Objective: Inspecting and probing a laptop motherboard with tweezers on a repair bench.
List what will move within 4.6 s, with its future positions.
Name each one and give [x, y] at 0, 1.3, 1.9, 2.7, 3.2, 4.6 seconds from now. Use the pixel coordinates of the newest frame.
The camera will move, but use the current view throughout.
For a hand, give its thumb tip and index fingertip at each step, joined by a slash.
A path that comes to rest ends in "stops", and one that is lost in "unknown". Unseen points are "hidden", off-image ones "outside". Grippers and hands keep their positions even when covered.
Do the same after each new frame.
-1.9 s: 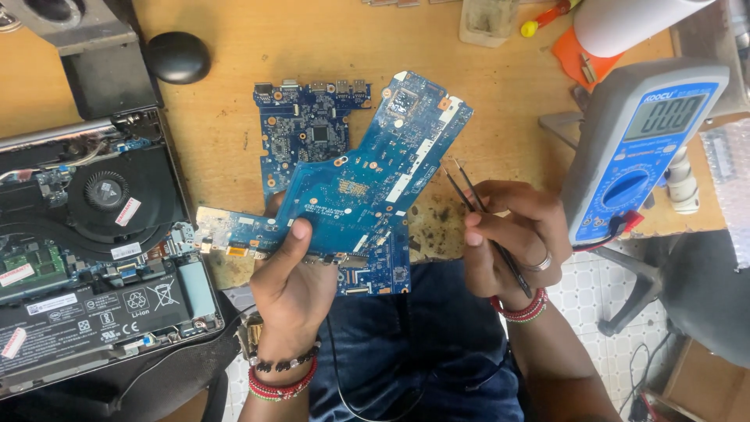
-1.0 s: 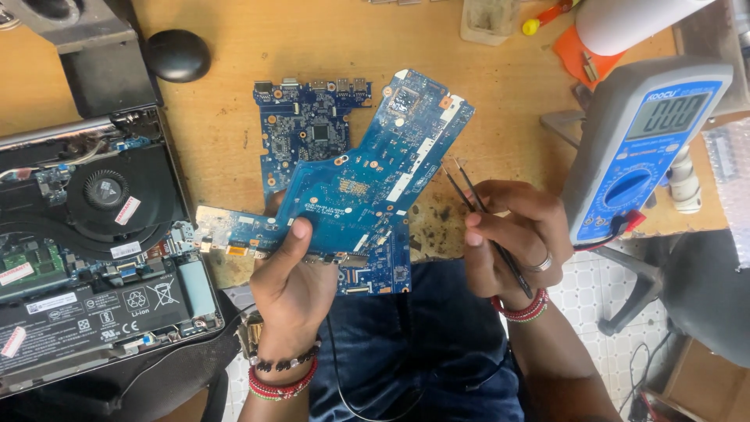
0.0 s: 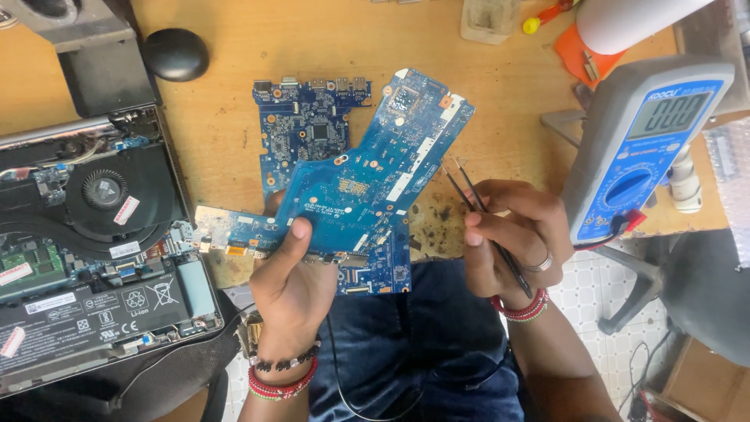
black tweezers: [491, 227] [490, 226] [489, 227] [487, 209] [483, 213] [499, 216]
left hand: [307, 224]/[293, 191] [306, 224]/[292, 192] [305, 224]/[294, 194] [286, 229]/[285, 190] stops
right hand: [469, 232]/[470, 220] [467, 229]/[468, 220] [465, 231]/[468, 218] [477, 215]/[478, 209] [476, 239]/[486, 208] [496, 222]/[523, 222]

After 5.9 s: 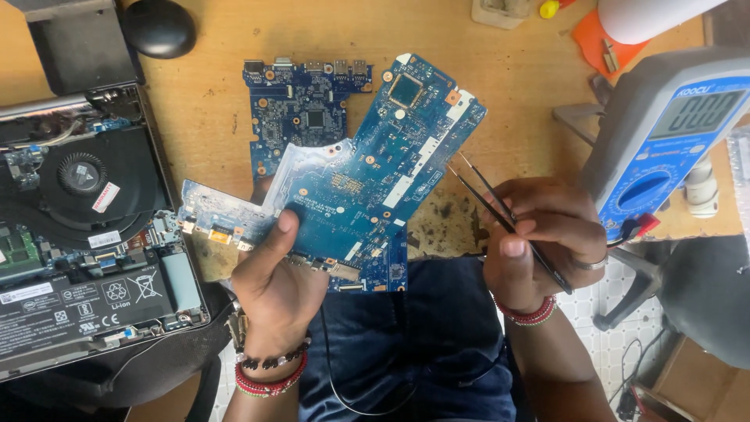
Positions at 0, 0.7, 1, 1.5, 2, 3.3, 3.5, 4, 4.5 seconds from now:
angled blue laptop motherboard: [345, 186] [343, 185] [343, 184] [343, 185] [349, 188] [366, 208] [364, 212] stops
black tweezers: [513, 225] [508, 223] [507, 224] [508, 224] [548, 219] [528, 240] [520, 242] [513, 240] [508, 236]
left hand: [292, 224]/[292, 180] [289, 221]/[292, 176] [290, 222]/[293, 174] [291, 222]/[287, 180] [292, 224]/[288, 186] [307, 236]/[296, 203] [308, 242]/[306, 213] [309, 241]/[307, 208] [309, 241]/[313, 212]
right hand: [512, 233]/[537, 230] [507, 235]/[534, 231] [508, 235]/[530, 229] [508, 233]/[530, 230] [553, 239]/[574, 213] [504, 256]/[537, 232] [507, 253]/[533, 228] [498, 238]/[521, 232] [493, 230]/[513, 228]

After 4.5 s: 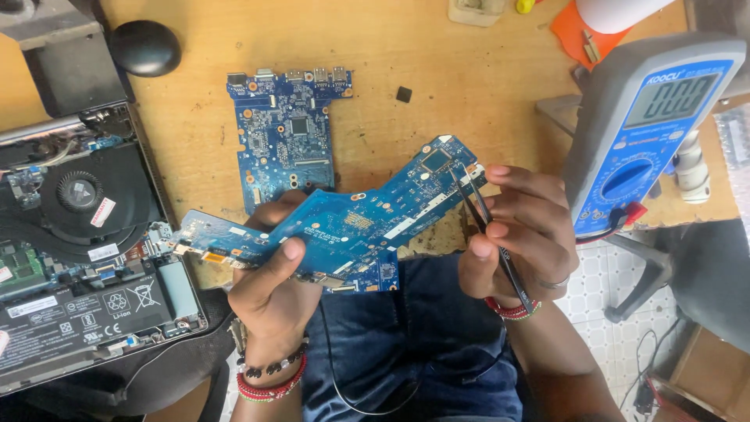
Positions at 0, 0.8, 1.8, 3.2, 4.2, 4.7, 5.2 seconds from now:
black tweezers: [492, 238] [491, 237] [489, 239] [491, 244] [481, 233] [479, 230] [475, 230]
right hand: [477, 233]/[497, 230] [476, 232]/[493, 228] [476, 232]/[496, 229] [479, 236]/[496, 229] [465, 228]/[482, 223] [462, 224]/[480, 222] [452, 228]/[472, 221]

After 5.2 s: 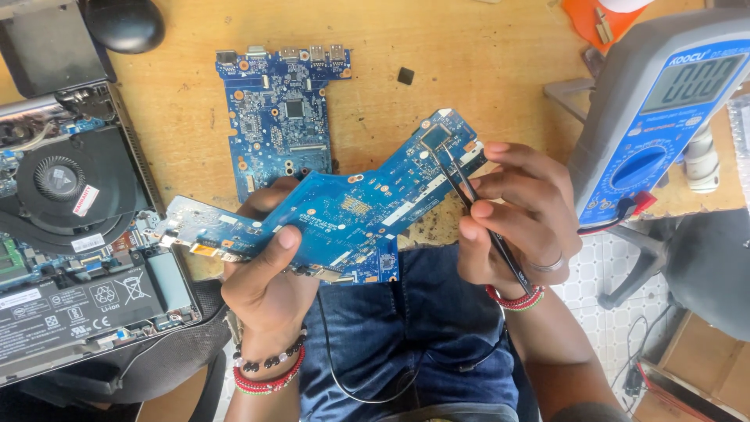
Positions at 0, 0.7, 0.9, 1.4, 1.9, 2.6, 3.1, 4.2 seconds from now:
right hand: [460, 217]/[482, 210] [464, 208]/[469, 205] [465, 213]/[469, 207] [460, 215]/[463, 207] [460, 212]/[464, 206] [453, 213]/[460, 205] [453, 217]/[463, 205] [470, 215]/[470, 208]

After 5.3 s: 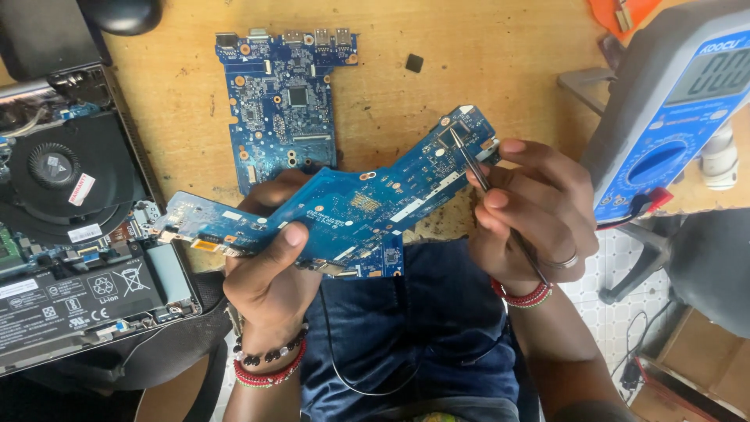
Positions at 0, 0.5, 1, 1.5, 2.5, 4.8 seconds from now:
angled blue laptop motherboard: [361, 204] [361, 203] [360, 203] [357, 201] [364, 212] [309, 217]
black tweezers: [500, 206] [501, 207] [500, 203] [498, 203] [513, 216] hidden
left hand: [301, 235]/[302, 201] [299, 233]/[304, 202] [297, 234]/[302, 202] [298, 233]/[299, 199] [306, 240]/[307, 206] [258, 253]/[248, 196]
right hand: [485, 195]/[497, 201] [486, 195]/[499, 200] [491, 195]/[502, 192] [486, 194]/[495, 192] [501, 204]/[508, 204] outside

